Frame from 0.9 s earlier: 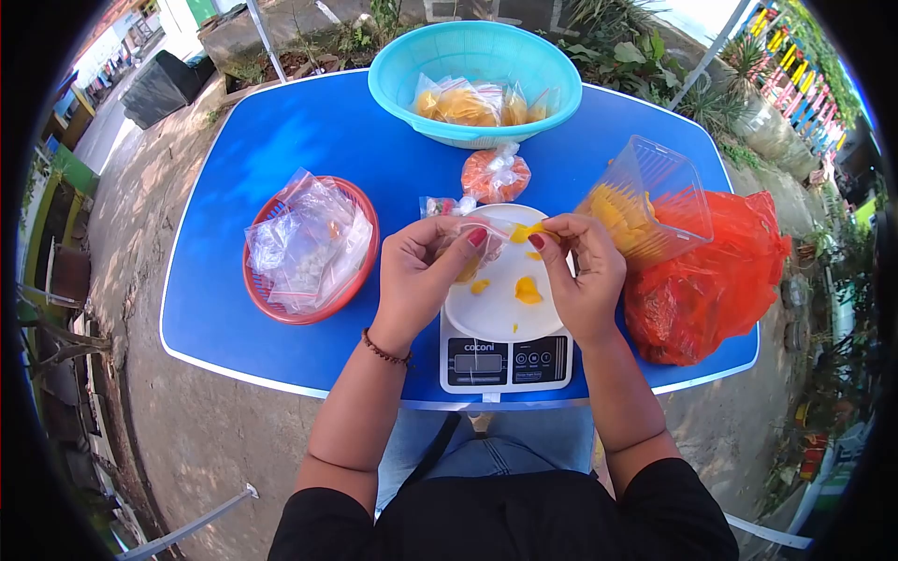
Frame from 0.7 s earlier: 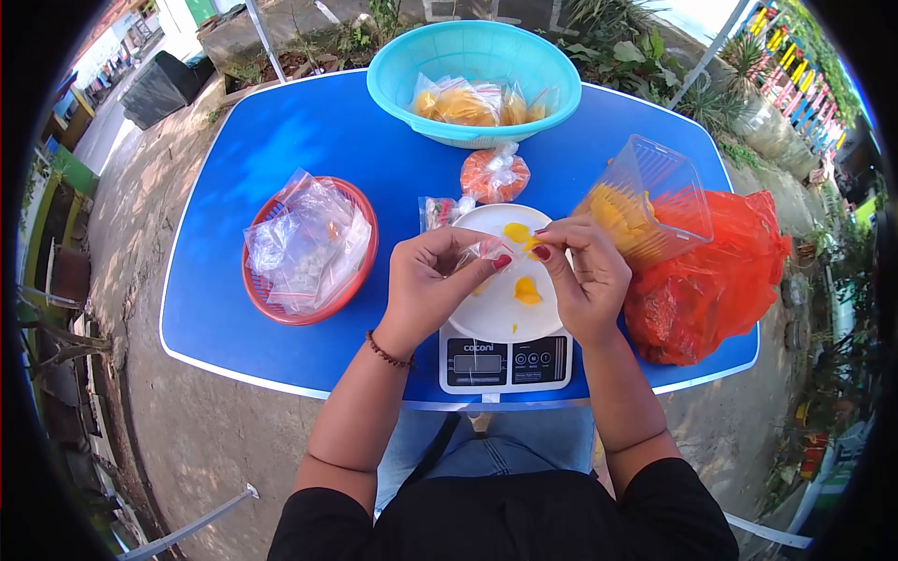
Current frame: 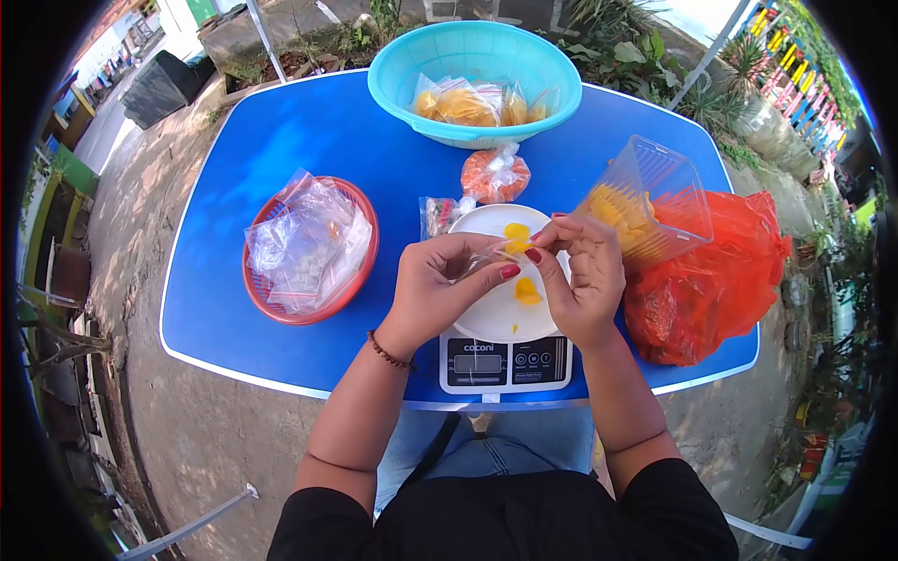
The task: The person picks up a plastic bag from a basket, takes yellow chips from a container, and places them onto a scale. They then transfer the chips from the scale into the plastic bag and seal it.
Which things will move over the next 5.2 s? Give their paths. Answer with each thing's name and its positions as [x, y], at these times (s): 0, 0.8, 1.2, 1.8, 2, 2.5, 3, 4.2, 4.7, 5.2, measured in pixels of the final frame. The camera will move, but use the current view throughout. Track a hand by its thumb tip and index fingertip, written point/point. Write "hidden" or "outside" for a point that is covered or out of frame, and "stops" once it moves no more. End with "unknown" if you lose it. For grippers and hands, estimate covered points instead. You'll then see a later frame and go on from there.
small clear zip bag: [480, 264] [451, 233] [474, 251] [460, 238] [451, 234] [464, 243] [489, 262] [487, 261] [455, 227] [487, 256]
oval yellow chip: [516, 231] [511, 244] [544, 237] hidden hidden hidden hidden hidden hidden hidden
broad yellow chip: [528, 290] [528, 290] [528, 290] [528, 290] [528, 289] [526, 233] [527, 244] [488, 250] hidden hidden
left hand: [503, 273]/[502, 246] [423, 203]/[465, 194] [495, 258]/[494, 234] [456, 219]/[475, 219] [441, 210]/[463, 214] [457, 219]/[488, 220] [493, 256]/[501, 240] [493, 254]/[507, 237] [430, 208]/[455, 196] [483, 242]/[486, 231]
right hand: [536, 251]/[552, 218] [534, 254]/[520, 239] [549, 243]/[559, 228] [532, 307]/[519, 279] [533, 303]/[520, 278] [546, 239]/[542, 231] [546, 251]/[548, 235] [522, 262]/[525, 235] [523, 261]/[546, 266] [525, 255]/[526, 250]

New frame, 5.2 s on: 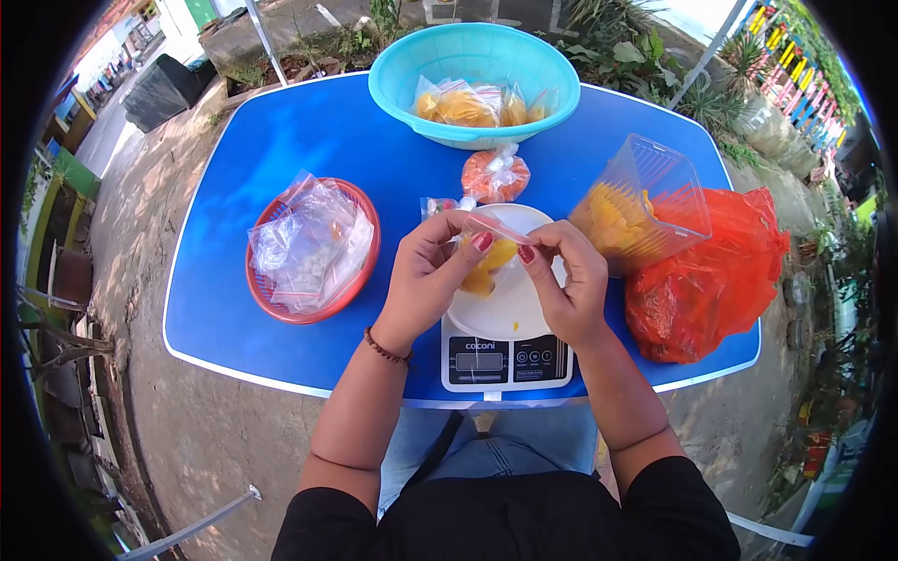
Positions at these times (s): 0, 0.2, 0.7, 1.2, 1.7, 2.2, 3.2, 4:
small clear zip bag: [487, 254] [496, 256] [501, 269] [509, 271] [514, 277] [514, 272] [516, 219] [483, 124]
left hand: [483, 240]/[486, 229] [482, 242]/[488, 230] [486, 244]/[489, 232] [494, 257]/[493, 251] [508, 274]/[504, 263] [502, 265]/[504, 258] [498, 253]/[473, 210] [480, 162]/[467, 132]
right hand: [525, 253]/[525, 247] [533, 246]/[535, 244] [533, 252]/[536, 247] [534, 262]/[539, 258] [529, 273]/[534, 270] [529, 265]/[537, 266] [523, 252]/[556, 212] [505, 164]/[509, 147]

